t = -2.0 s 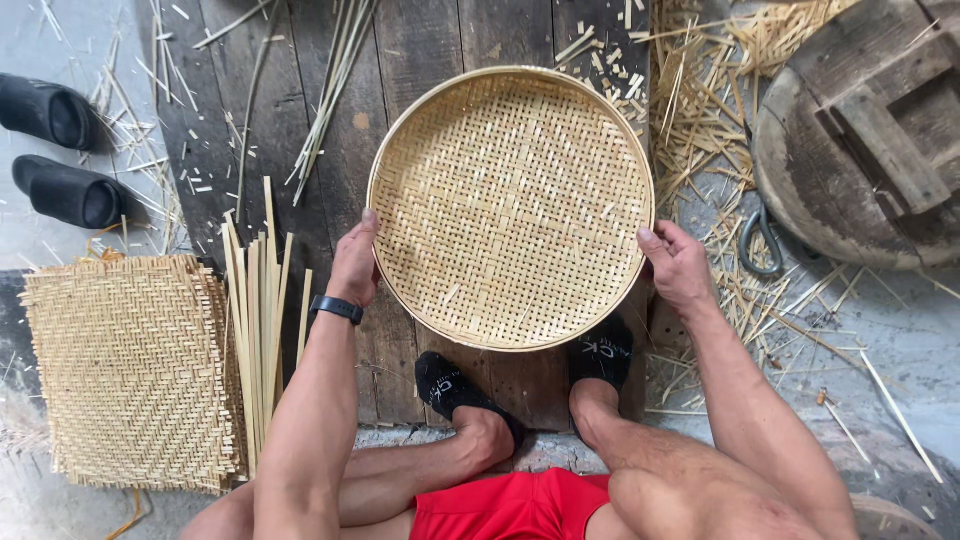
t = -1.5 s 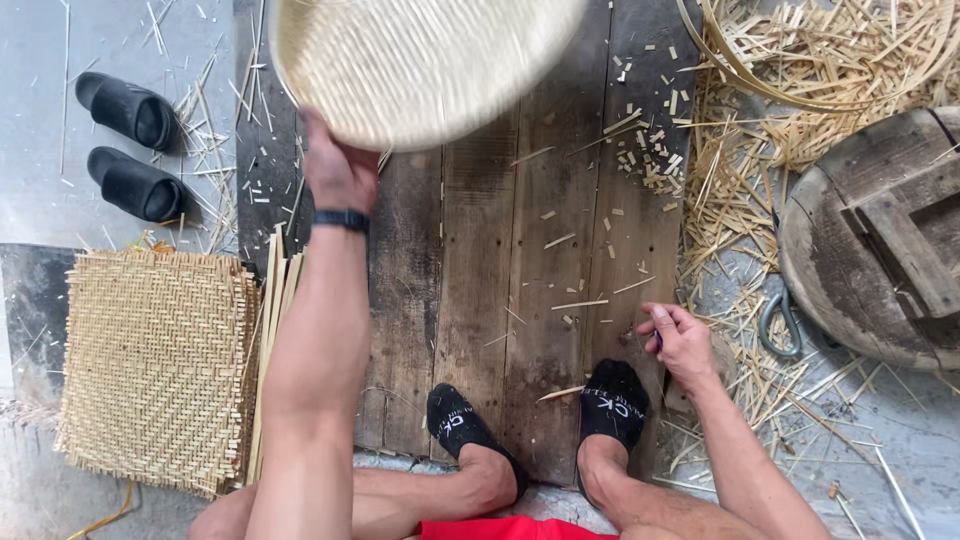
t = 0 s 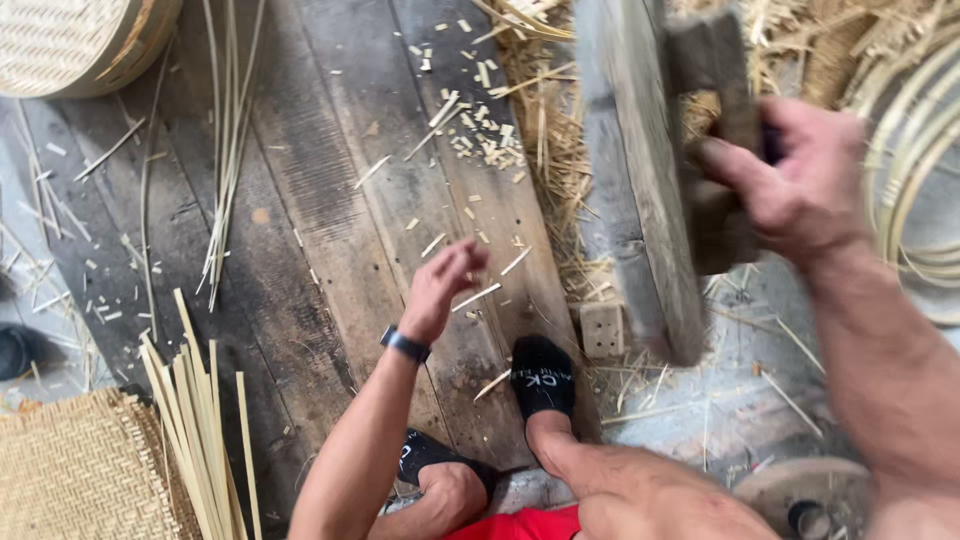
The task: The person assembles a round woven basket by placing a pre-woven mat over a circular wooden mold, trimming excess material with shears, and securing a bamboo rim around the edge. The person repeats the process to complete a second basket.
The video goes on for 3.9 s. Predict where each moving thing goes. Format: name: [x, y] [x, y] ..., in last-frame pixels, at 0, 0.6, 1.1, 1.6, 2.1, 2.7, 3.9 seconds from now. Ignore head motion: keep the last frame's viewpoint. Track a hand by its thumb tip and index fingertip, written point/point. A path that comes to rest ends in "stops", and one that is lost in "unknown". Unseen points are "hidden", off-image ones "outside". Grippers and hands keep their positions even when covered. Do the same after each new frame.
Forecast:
round wooden mold: [653, 165] [414, 273] [402, 247] [402, 247] [402, 247] [402, 247] hidden
square woven bamboo mat: [82, 472] [82, 472] [82, 472] [82, 472] outside outside [420, 225]
small purple clip: [771, 143] [682, 199] [641, 225] [690, 262] stops
left hand: [454, 251]/[468, 238] [294, 317]/[305, 314] [266, 368]/[237, 343] [214, 496]/[164, 510] [213, 477]/[171, 493] outside [322, 264]/[312, 266]
right hand: [716, 153]/[718, 140] [520, 210]/[507, 234] [622, 220]/[637, 207] [630, 272]/[647, 252] [556, 223]/[563, 234] [565, 285]/[566, 287] [561, 203]/[569, 189]

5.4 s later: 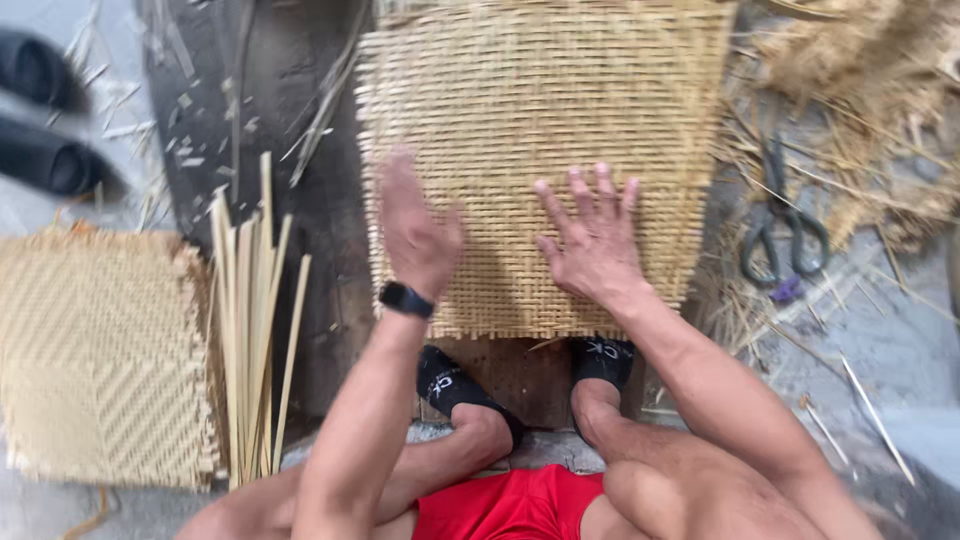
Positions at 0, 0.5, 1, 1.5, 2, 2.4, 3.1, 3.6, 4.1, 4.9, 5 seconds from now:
square woven bamboo mat: [540, 165] [538, 194] stops
bamboo rim hoop: hidden hidden outside outside [617, 55] [597, 205] [544, 115] [565, 115] [521, 146] [533, 177] [529, 172]
left hand: [463, 216]/[413, 160] [522, 305]/[486, 215] [513, 302]/[481, 216] [474, 106]/[561, 94] [321, 139]/[379, 131] [329, 158]/[346, 209] [289, 169]/[321, 167] [295, 170]/[332, 203] [330, 173]/[326, 149] [392, 191]/[379, 177] [392, 188]/[378, 173]
right hand: [535, 239]/[537, 180] [911, 250]/[953, 250] outside [940, 347]/outside [918, 67]/[843, 69] [872, 44]/[843, 100] [802, 124]/[783, 85] [913, 44]/[806, 92] [710, 124]/[711, 105] [678, 170]/[683, 166] [674, 168]/[679, 164]

